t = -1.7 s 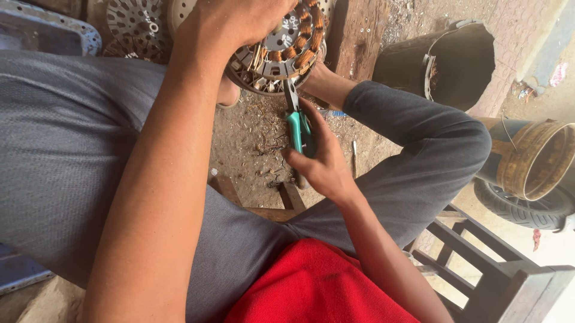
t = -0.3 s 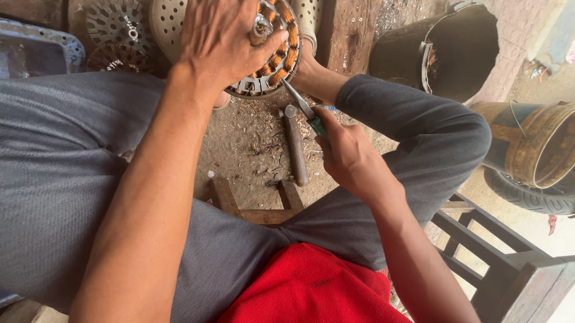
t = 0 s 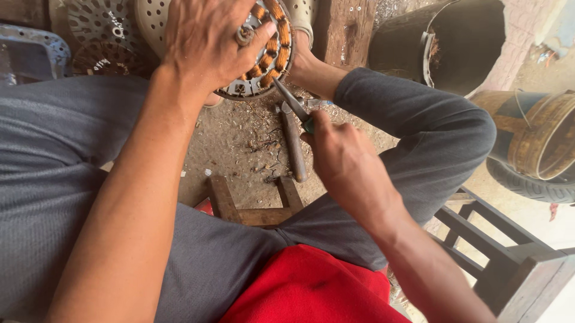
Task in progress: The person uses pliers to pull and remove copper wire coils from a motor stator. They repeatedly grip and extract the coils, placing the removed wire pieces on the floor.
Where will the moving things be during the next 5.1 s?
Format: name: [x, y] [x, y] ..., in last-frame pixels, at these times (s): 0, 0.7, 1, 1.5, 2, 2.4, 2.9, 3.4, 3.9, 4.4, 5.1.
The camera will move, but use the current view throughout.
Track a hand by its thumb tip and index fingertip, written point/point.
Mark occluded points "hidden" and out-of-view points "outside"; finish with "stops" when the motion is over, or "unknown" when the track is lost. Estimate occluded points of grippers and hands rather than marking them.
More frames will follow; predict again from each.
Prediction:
green-handled needle-nose pliers: [305, 118] [302, 116] [300, 124] [289, 116] [304, 111] [287, 105] [284, 106] [282, 110] [282, 105] [314, 85] [302, 106]
round motor stator: hidden [256, 51] [246, 55] [243, 50] [244, 45] [236, 42] [238, 46] stops
copper wire coil: [269, 79] [269, 79] [269, 79] [269, 79] [269, 79] [268, 76] [272, 81] [278, 84] [278, 83] [273, 82] [281, 63]
right hand: [310, 134]/[317, 126] [308, 133]/[320, 126] [300, 131]/[309, 124] [288, 123]/[298, 124] [302, 122]/[308, 111] [286, 115]/[293, 113] [282, 109]/[297, 103] [260, 133]/[267, 121] [274, 106]/[279, 112] [304, 85]/[323, 62] [320, 150]/[297, 130]

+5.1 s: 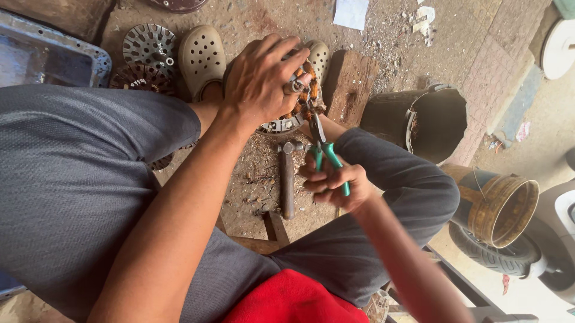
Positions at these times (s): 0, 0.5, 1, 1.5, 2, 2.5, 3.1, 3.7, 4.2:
green-handled needle-nose pliers: [322, 146] [320, 142] [315, 142] [351, 170] [359, 212] [312, 216] [308, 166] [312, 168] [312, 199]
round motor stator: [279, 91] [279, 89] [278, 91] [274, 86] [304, 124] [304, 124] [300, 101] [284, 94] [293, 99]
copper wire coil: [312, 109] [306, 110] [309, 112] [349, 132] [366, 182] hidden hidden hidden hidden
left hand: [305, 71]/[299, 51] [306, 70]/[302, 51] [306, 70]/[302, 48] [305, 83]/[299, 41] [368, 198]/[354, 179] outside [268, 109]/[262, 77] [256, 86]/[275, 55] [289, 94]/[272, 76]
right hand: [332, 186]/[313, 166] [320, 155]/[331, 162] [321, 146]/[299, 146] [362, 178]/[337, 174] [357, 241]/[327, 218] [311, 237]/[304, 226] [315, 178]/[302, 179] [317, 175]/[303, 176] [310, 211]/[306, 214]

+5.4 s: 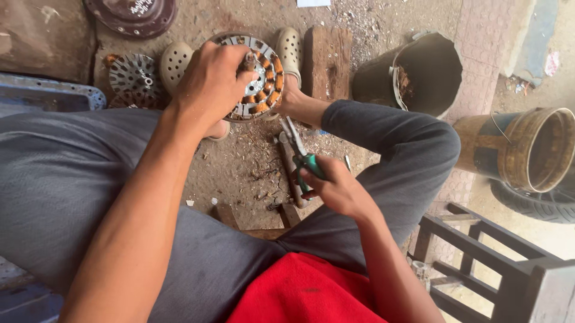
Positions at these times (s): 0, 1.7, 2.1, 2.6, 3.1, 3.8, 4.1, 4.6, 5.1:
green-handled needle-nose pliers: [304, 158] [275, 140] [271, 139] [263, 146] [277, 169] [327, 201] [337, 222] [309, 181] [301, 144]
round motor stator: [244, 77] hidden [248, 82] [239, 81] [242, 81] [285, 109] [285, 109] [285, 109] [234, 85]
copper wire coil: [260, 109] [267, 117] [266, 117] [259, 105] [271, 127] [324, 159] hidden hidden hidden
right hand: [301, 170]/[300, 172] [272, 142]/[279, 140] [252, 158]/[257, 140] [279, 159]/[257, 167] [271, 207]/[267, 178] [336, 250]/[297, 206] [355, 269]/[313, 219] [323, 216]/[303, 200] [305, 163]/[309, 154]

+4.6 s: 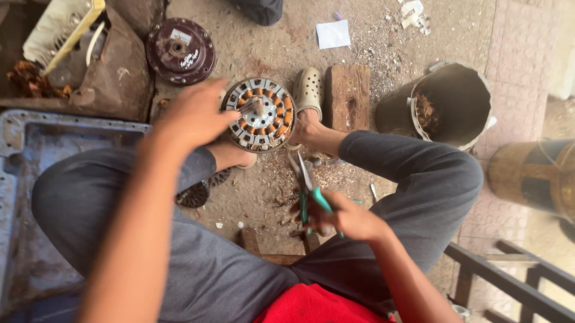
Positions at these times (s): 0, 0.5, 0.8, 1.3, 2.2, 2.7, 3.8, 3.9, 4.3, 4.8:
green-handled needle-nose pliers: [310, 189] [304, 156] [302, 146] [305, 145] [298, 137] [297, 132] [282, 153] [287, 147] [305, 147] [315, 135]
round motor stator: [259, 114] [231, 100] [231, 98] [240, 88] [245, 86] [240, 88] [231, 97] [233, 96] [233, 101] [239, 103]
left hand: [230, 114]/[216, 77] [275, 106]/[244, 58] [276, 93]/[256, 59] [268, 85]/[255, 61] [262, 85]/[251, 62] [260, 85]/[251, 63] [263, 91]/[256, 70] [265, 91]/[257, 68] [267, 100]/[259, 67] [271, 103]/[262, 69]
right hand: [321, 223]/[304, 208] [306, 173]/[311, 165] [302, 155]/[315, 157] [303, 149]/[309, 151] [299, 146]/[305, 136] [301, 143]/[307, 139] [289, 164]/[282, 170] [299, 154]/[284, 161] [306, 156]/[311, 150] [320, 145]/[318, 148]

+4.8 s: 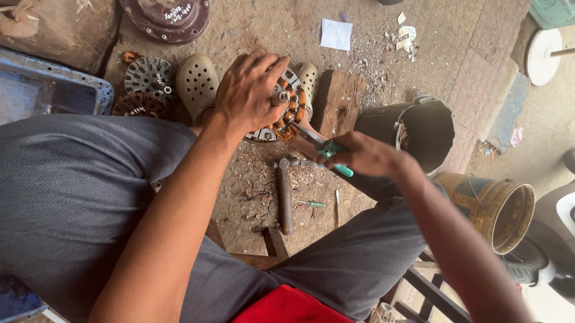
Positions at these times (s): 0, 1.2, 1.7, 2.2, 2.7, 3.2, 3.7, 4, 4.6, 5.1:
green-handled needle-nose pliers: [324, 146] [321, 146] [379, 186] [346, 224] [316, 222] [319, 212] [301, 171] [303, 169] [307, 164] [293, 157]
round motor stator: [268, 103] [269, 99] [289, 119] [289, 119] [289, 119] [289, 119] [278, 104] [277, 102] [277, 102] [274, 98]
copper wire coil: [286, 132] [285, 133] [334, 172] [315, 223] [99, 106] hidden hidden hidden hidden hidden
left hand: [284, 101]/[280, 61] [289, 94]/[287, 66] [276, 119]/[280, 56] [333, 229]/[333, 217] [102, 89]/[99, 93] [227, 91]/[221, 54] [263, 90]/[258, 87] [261, 86]/[260, 82] [267, 102]/[273, 74] [298, 94]/[284, 49]
right hand: [329, 159]/[322, 160] [328, 153]/[326, 124] [390, 175]/[391, 154] [354, 230]/[351, 207] [328, 249]/[319, 210] [332, 252]/[309, 209] [312, 193]/[297, 170] [320, 189]/[299, 170] [318, 180]/[303, 166] [295, 161]/[287, 158]

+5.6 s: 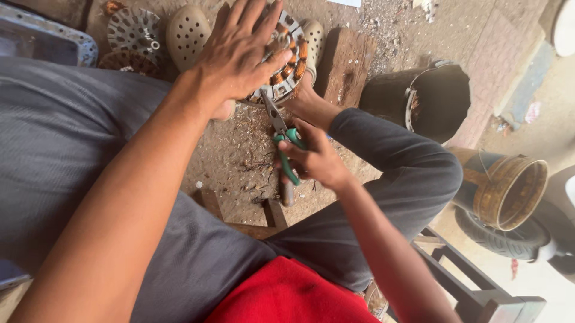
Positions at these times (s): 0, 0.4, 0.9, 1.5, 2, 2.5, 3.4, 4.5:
green-handled needle-nose pliers: [284, 133] [285, 121] [289, 123] [270, 132] [315, 158] [333, 166] [297, 141] [310, 119]
round motor stator: [264, 57] [268, 52] [267, 51] [271, 52] [265, 54] [283, 54] [284, 48] [292, 47]
left hand: [290, 51]/outside [289, 48]/outside [297, 43]/outside [290, 49]/outside [283, 47]/[276, 32] [297, 48]/[289, 35] [290, 50]/outside [295, 51]/[288, 3]
right hand: [281, 141]/[277, 125] [285, 125]/[276, 127] [281, 125]/[284, 109] [268, 139]/[270, 118] [313, 162]/[306, 151] [332, 167]/[323, 158] [300, 147]/[295, 129] [307, 128]/[302, 107]

